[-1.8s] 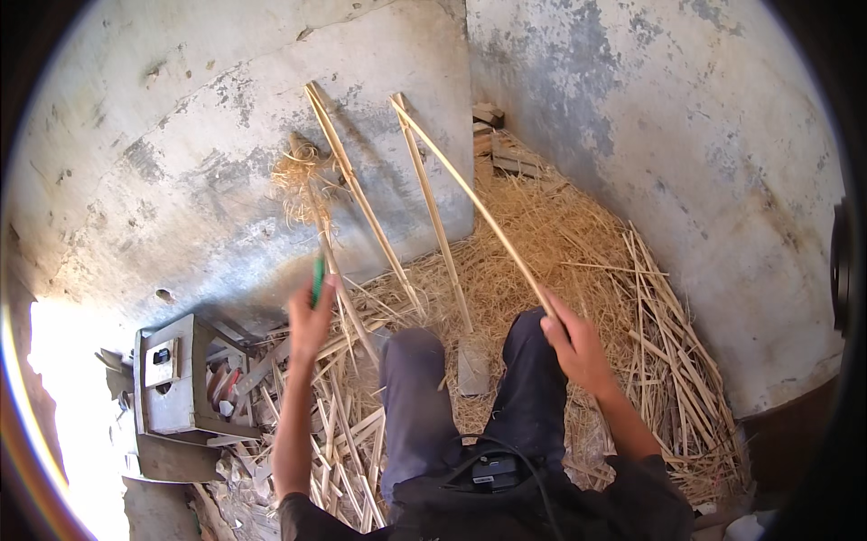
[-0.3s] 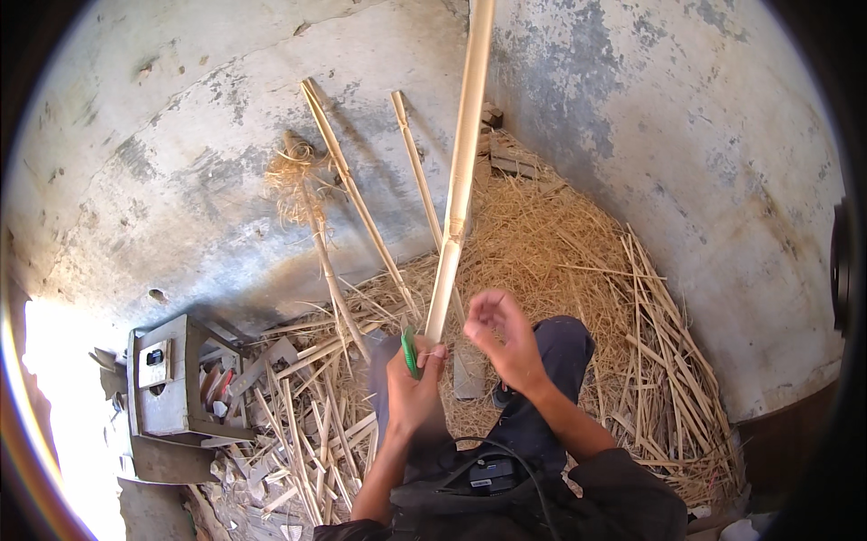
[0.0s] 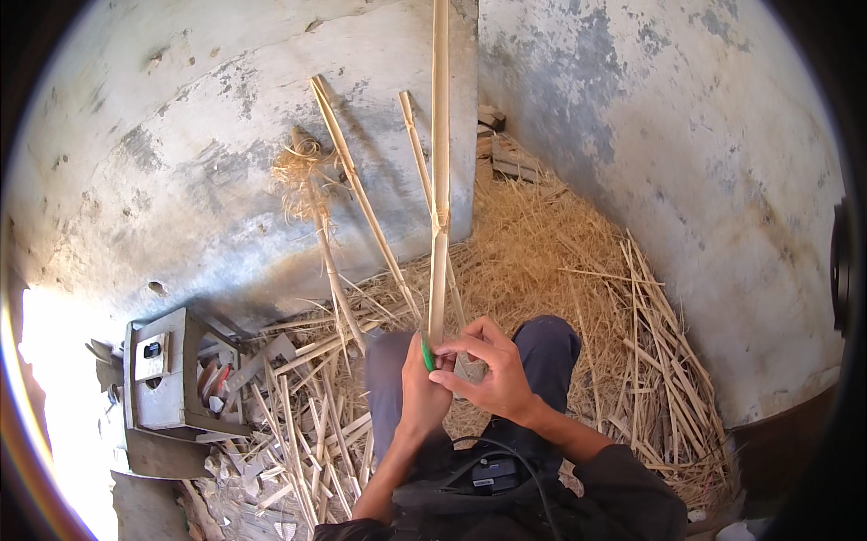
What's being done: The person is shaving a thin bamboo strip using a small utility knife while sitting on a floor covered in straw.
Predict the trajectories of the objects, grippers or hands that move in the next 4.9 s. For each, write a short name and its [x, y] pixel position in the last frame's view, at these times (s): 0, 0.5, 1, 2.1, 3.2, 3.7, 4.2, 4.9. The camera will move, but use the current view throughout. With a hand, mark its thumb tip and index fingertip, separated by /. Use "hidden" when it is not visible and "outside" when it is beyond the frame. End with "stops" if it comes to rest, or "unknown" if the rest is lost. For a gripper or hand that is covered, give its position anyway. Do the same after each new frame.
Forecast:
long split bamboo strip: [440, 169] [460, 163] [488, 195] [448, 203] [487, 208] [491, 211] [483, 211] [483, 213]
green utility knife: [427, 354] [466, 353] [512, 259] [534, 290] [480, 358] [475, 360] [467, 358] [466, 355]
left hand: [451, 353]/[447, 347] [474, 386]/[443, 363] [425, 410]/[400, 395] [402, 338]/[421, 349] [446, 378]/[445, 351] [441, 383]/[430, 351] [430, 383]/[420, 355] [426, 384]/[416, 357]
right hand: [436, 377]/[441, 350] [475, 337]/[465, 330] [490, 258]/[485, 236] [515, 276]/[501, 274] [474, 375]/[470, 335] [470, 373]/[466, 336] [465, 369]/[464, 336] [463, 365]/[463, 334]

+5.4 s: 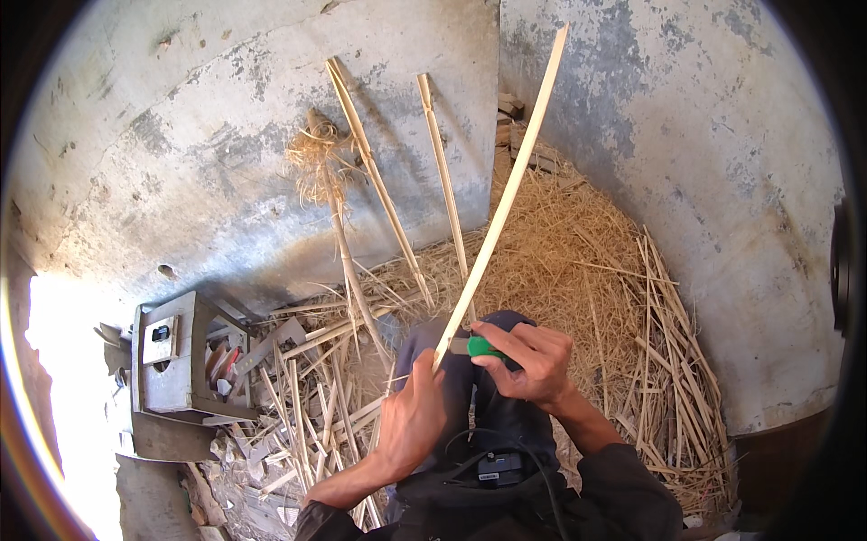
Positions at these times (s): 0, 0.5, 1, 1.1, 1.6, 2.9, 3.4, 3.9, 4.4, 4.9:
long split bamboo strip: [504, 210] [486, 231] [515, 212] [511, 212] [523, 228] [491, 264] [449, 264] [479, 260] stops
green utility knife: [480, 346] [546, 282] [486, 353] [488, 355] [515, 321] [558, 202] [572, 167] [538, 214] [542, 194] [551, 155]
left hand: [436, 380]/[427, 354] [439, 383]/[427, 364] [452, 378]/[451, 358] [452, 378]/[452, 358] [454, 390]/[453, 373] [430, 409]/[430, 406] [417, 406]/[416, 400] stops
right hand: [479, 349]/[483, 319] [539, 294]/[527, 287] [474, 368]/[477, 337] [478, 368]/[480, 337] [497, 336]/[504, 308] [545, 202]/[548, 195] [558, 167]/[561, 168] [522, 222]/[523, 213] [528, 202]/[530, 193] [537, 159]/[540, 149]

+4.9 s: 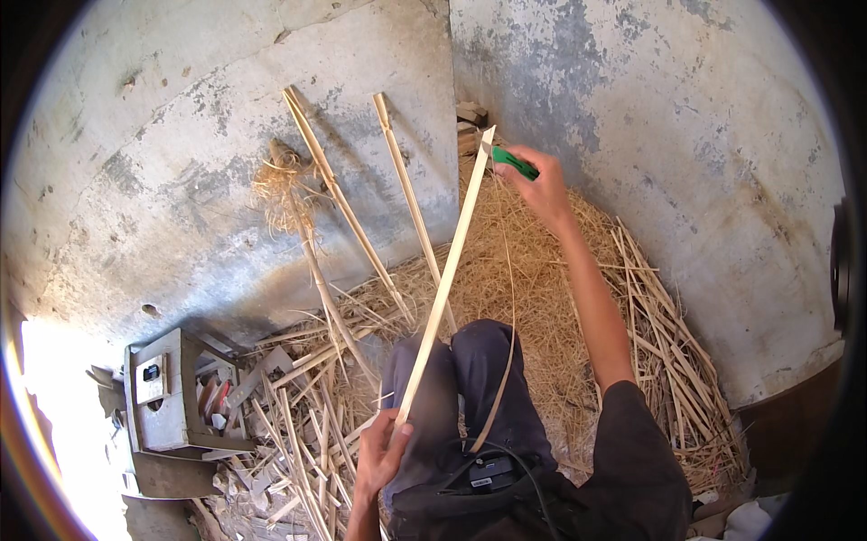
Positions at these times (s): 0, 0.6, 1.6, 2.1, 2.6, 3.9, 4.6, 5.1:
long split bamboo strip: [447, 277] [387, 271] [440, 222] [438, 220] [449, 218] [480, 256] [463, 233] [469, 240]
green utility knife: [511, 161] [571, 165] [449, 352] [449, 355] [456, 344] [500, 293] [469, 327] [477, 320]
left hand: [409, 424]/[409, 417] [390, 413]/[379, 397] [423, 380]/[405, 353] [422, 377]/[401, 359] [424, 380]/[408, 365] [438, 379]/[428, 355] [425, 366]/[428, 384] [435, 375]/[432, 395]
right hand: [497, 167]/[500, 156] [565, 172]/[579, 151] [446, 369]/[446, 337] [446, 371]/[446, 340] [449, 359]/[452, 330] [456, 307]/[447, 302] [456, 348]/[461, 306] [461, 336]/[471, 301]

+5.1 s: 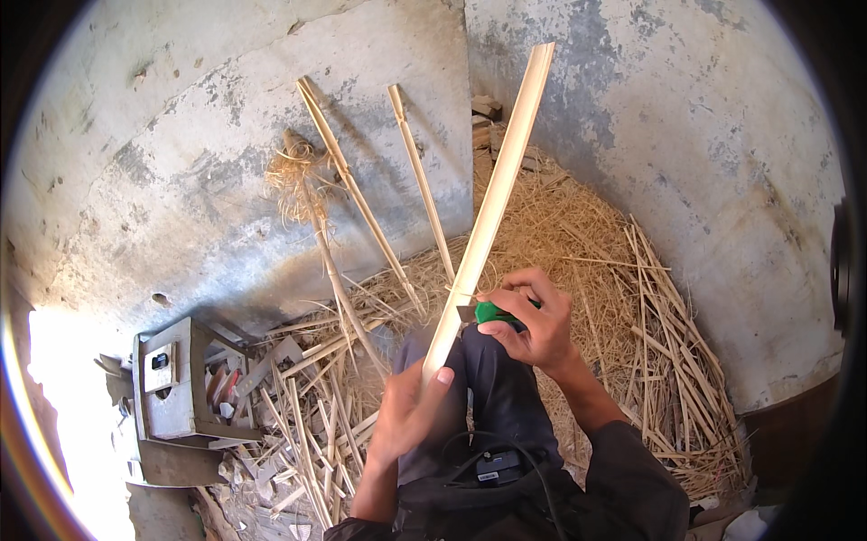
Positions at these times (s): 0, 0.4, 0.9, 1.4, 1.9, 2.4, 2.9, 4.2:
long split bamboo strip: [484, 233] [481, 247] [482, 296] [449, 287] [463, 268] [485, 269] [480, 259] [478, 254]
green utility knife: [490, 314] [496, 303] [556, 213] [530, 268] [535, 270] [525, 276] [496, 330] [476, 345]
left hand: [446, 368]/[443, 388] [442, 376]/[439, 399] [436, 407]/[429, 430] [418, 400]/[427, 409] [428, 385]/[443, 382] [434, 377]/[444, 405] [432, 368]/[440, 396] [426, 372]/[438, 391]
right hand: [474, 329]/[485, 294] [480, 316]/[493, 285] [539, 214]/[547, 203] [527, 290]/[529, 252] [498, 281]/[488, 269] [477, 295]/[474, 285] [474, 341]/[476, 307] [465, 355]/[470, 318]

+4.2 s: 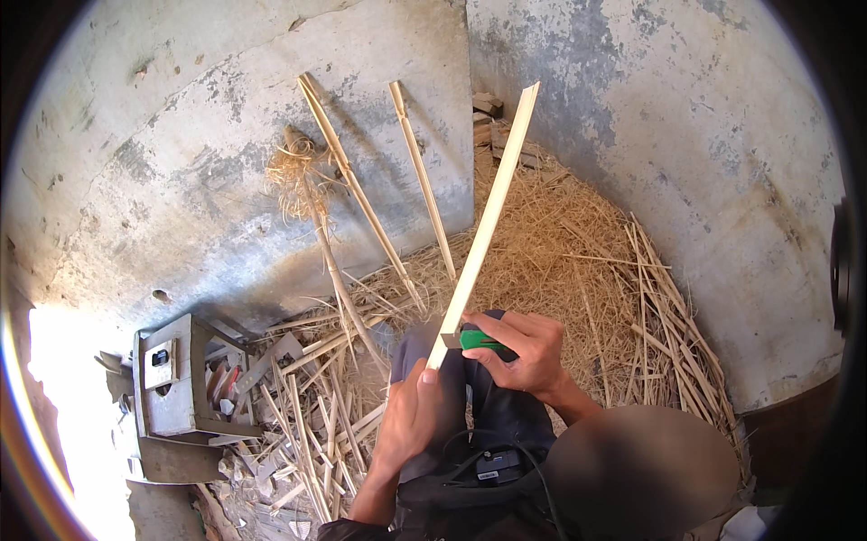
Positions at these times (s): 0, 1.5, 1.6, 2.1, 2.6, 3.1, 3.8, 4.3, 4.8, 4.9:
long split bamboo strip: [478, 250] [447, 303] [458, 294] [492, 285] [478, 244] [483, 238] [476, 243] [460, 272] [488, 273] [490, 271]
green utility knife: [475, 341] [567, 227] [537, 263] [542, 264] [494, 329] [474, 343] [472, 341] [557, 236] [512, 299] [515, 293]
left hand: [425, 368]/[437, 387] [410, 398]/[408, 410] [417, 389]/[414, 401] [436, 381]/[433, 375] [429, 365]/[440, 375] [431, 364]/[435, 371] [428, 364]/[432, 379] [423, 393]/[431, 408] [440, 380]/[445, 383] [444, 375]/[447, 374]
right hand: [465, 351]/[470, 314] [541, 233]/[533, 233] [514, 263]/[504, 258] [501, 275]/[492, 273] [484, 339]/[482, 313] [462, 357]/[467, 326] [463, 352]/[470, 321] [552, 248]/[541, 246] [473, 312]/[468, 307] [471, 311]/[468, 309]

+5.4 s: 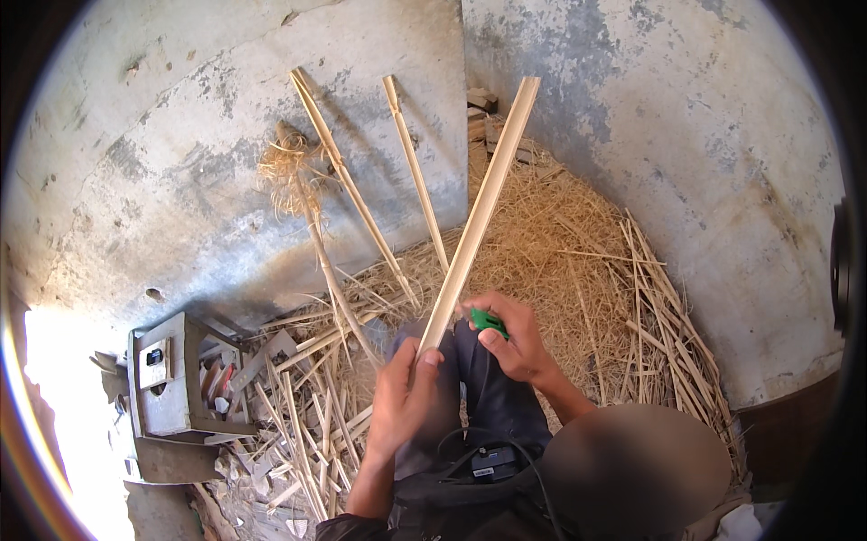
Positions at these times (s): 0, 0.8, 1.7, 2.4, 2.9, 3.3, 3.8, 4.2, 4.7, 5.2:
long split bamboo strip: [469, 246] [470, 251] [458, 305] [429, 311] [490, 313] [512, 285] [495, 213] [487, 213] [483, 216] [461, 237]
green utility knife: [486, 322] [473, 344] [509, 273] [529, 263] [560, 241] [602, 231] [481, 345] [478, 346] [475, 346] [483, 301]
left hand: [432, 354]/[437, 363] [427, 357]/[433, 389] [419, 396]/[419, 424] [403, 394]/[409, 416] [421, 390]/[410, 366] [399, 399]/[396, 401] [421, 373]/[431, 385] [421, 374]/[426, 400] [416, 376]/[421, 405] [406, 385]/[413, 411]
right hand: [467, 334]/[464, 309] [459, 354]/[465, 321] [496, 276]/[502, 256] [509, 269]/[501, 269] [529, 237]/[517, 251] [601, 211]/[575, 205] [471, 359]/[462, 321] [461, 363]/[460, 314] [459, 359]/[463, 315] [466, 308]/[474, 283]

